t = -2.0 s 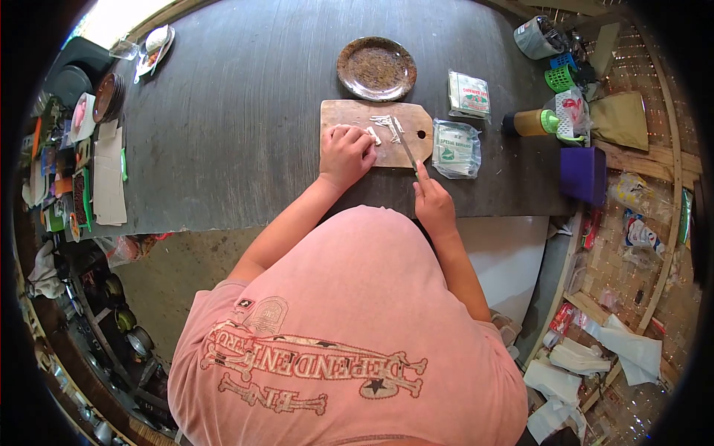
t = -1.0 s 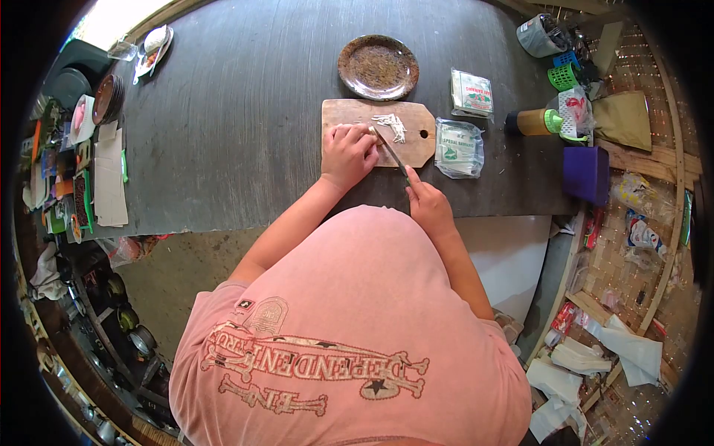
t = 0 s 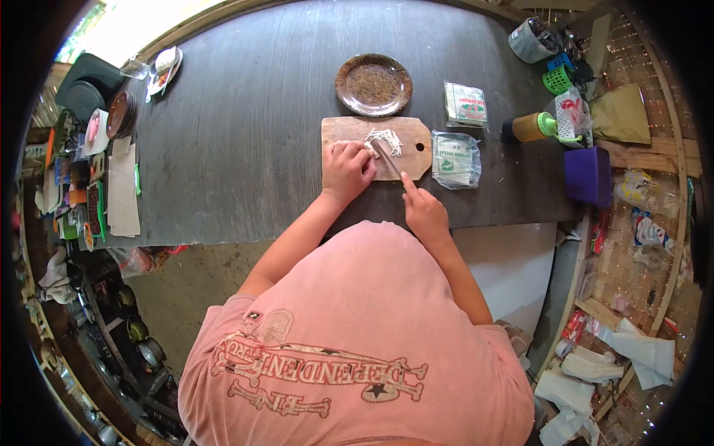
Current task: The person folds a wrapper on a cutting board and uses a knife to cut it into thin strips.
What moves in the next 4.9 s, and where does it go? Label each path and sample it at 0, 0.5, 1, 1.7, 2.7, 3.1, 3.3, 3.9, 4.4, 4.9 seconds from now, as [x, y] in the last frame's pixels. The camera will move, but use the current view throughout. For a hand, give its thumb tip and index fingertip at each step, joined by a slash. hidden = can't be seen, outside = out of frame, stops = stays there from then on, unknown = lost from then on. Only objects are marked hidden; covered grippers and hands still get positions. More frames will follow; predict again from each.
kitchen knife with green handle: [393, 166] [392, 168] [395, 165] [392, 166] [392, 162] [401, 164] [397, 167] [410, 161] [395, 168] [395, 169]
right hand: [404, 195]/[402, 170] [406, 195]/[404, 170] [410, 192]/[406, 167] [407, 194]/[403, 169] [407, 186]/[401, 163] [417, 193]/[414, 167] [415, 196]/[410, 171] [422, 189]/[417, 164] [412, 197]/[407, 172] [411, 196]/[406, 171]

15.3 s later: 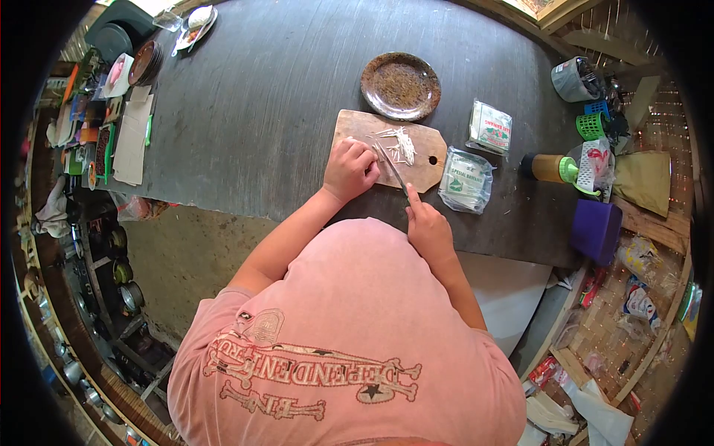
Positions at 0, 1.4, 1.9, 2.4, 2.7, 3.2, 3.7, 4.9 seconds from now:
kitchen knife with green handle: [398, 177] [393, 176] [395, 177] [393, 171] [392, 168] [403, 174] [401, 169] [406, 165]
left hand: [373, 160]/[372, 158] [371, 160]/[370, 159] [373, 160]/[374, 157] [371, 162]/[373, 156] [370, 161]/[373, 155] [370, 161]/[374, 154] [371, 164]/[381, 150] [376, 163]/[384, 151]
right hand: [408, 209]/[408, 182] [406, 208]/[404, 181] [404, 207]/[405, 180] [403, 203]/[404, 175] [409, 201]/[403, 173] [415, 206]/[415, 179] [410, 201]/[410, 174] [422, 201]/[414, 172]

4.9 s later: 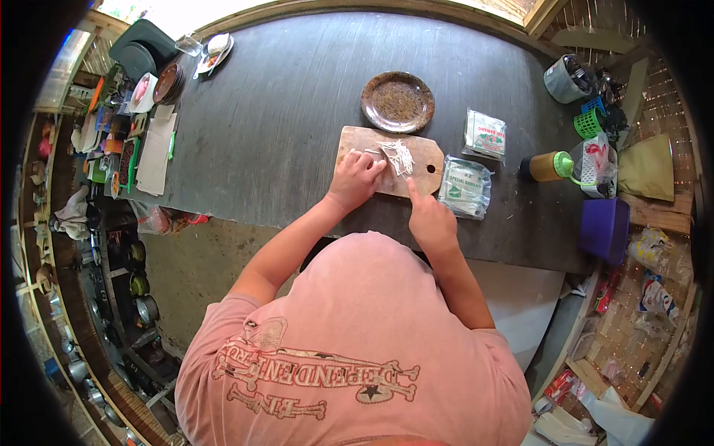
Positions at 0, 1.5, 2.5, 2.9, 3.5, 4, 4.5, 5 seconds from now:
kitchen knife with green handle: [404, 173] [387, 186] [384, 185] [388, 187] [382, 190] [372, 192] [383, 187] [383, 189]
folded white wrapper: [376, 161] [356, 172] [355, 172] [355, 171] [354, 169] [349, 166] [363, 162] [362, 162]
left hand: [376, 174]/[384, 161] [355, 177]/[351, 168] [354, 177]/[350, 167] [354, 177]/[351, 167] [354, 178]/[349, 169] [351, 176]/[348, 170] [360, 170]/[361, 161] [357, 171]/[361, 160]
right hand: [420, 207]/[412, 180] [391, 217]/[396, 192] [387, 213]/[392, 188] [389, 210]/[397, 187] [386, 220]/[391, 195] [380, 221]/[381, 196] [387, 219]/[392, 193] [387, 218]/[392, 193]

